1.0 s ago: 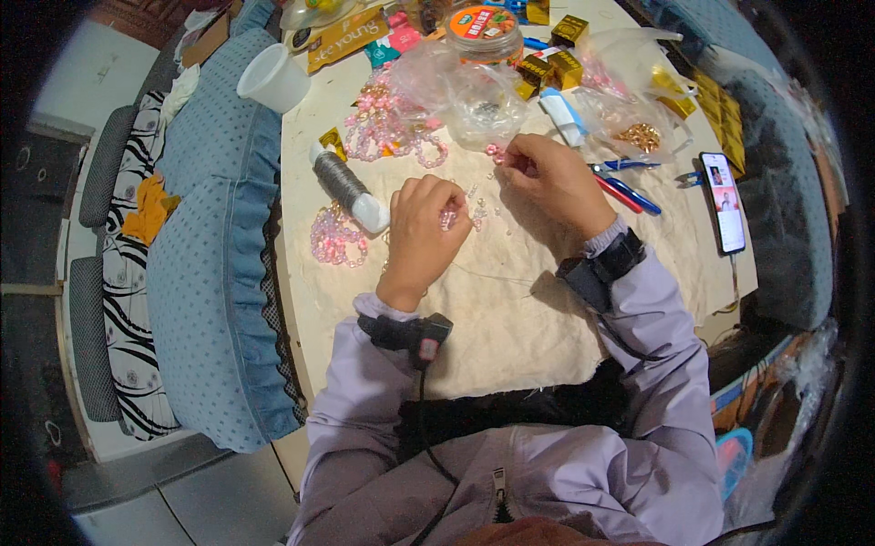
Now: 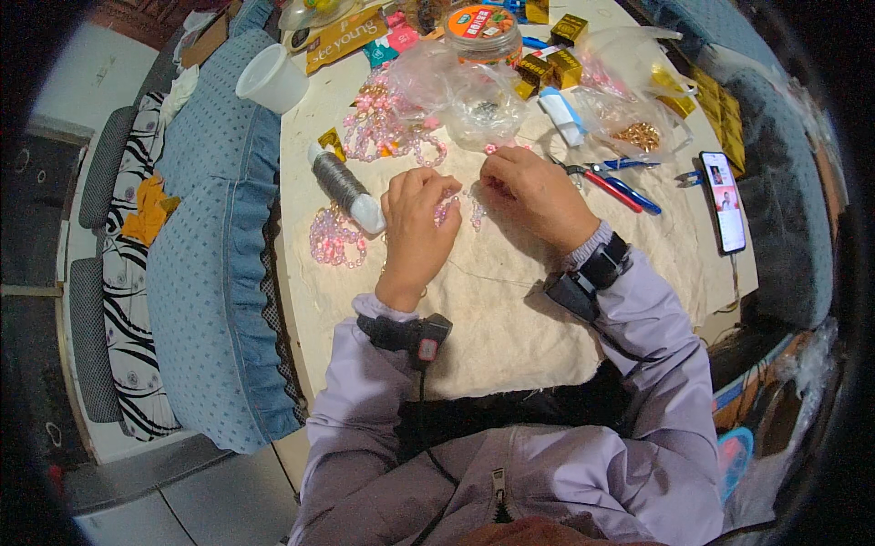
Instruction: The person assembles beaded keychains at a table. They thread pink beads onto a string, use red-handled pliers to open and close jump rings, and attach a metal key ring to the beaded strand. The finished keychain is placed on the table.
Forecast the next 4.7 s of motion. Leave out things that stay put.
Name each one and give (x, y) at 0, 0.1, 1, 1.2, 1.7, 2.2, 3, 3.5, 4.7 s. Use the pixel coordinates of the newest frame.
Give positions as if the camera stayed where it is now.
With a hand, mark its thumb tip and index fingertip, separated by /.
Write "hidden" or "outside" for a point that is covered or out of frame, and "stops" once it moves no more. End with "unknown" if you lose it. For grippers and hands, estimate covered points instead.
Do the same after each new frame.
left hand: (454, 207)/(455, 188) (453, 208)/(455, 189) (456, 208)/(456, 196) (460, 206)/(459, 193) (460, 209)/(465, 193) (455, 209)/(457, 184) (425, 203)/(437, 175) (421, 203)/(441, 189) (422, 193)/(440, 181)
right hand: (490, 190)/(491, 180) (485, 198)/(482, 190) (509, 160)/(515, 151) (502, 169)/(503, 161) (497, 180)/(502, 173) (492, 188)/(483, 173) (494, 208)/(488, 200) (600, 206)/(611, 195) (563, 174)/(565, 175)

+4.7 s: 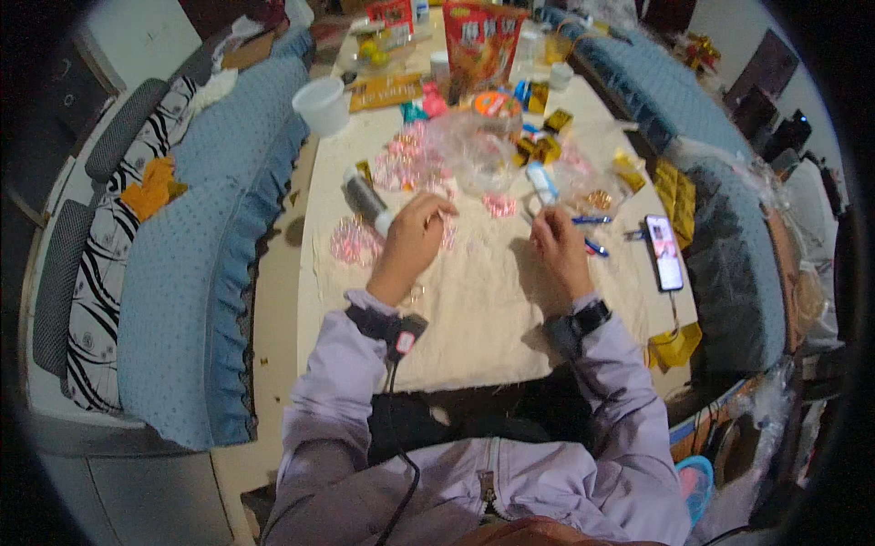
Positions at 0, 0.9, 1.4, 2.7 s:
left hand: (432, 219)/(448, 213) (460, 256)/(463, 232) (433, 236)/(447, 224) (425, 234)/(439, 224)
right hand: (537, 222)/(538, 225) (515, 231)/(519, 228) (509, 213)/(511, 208) (617, 175)/(615, 173)

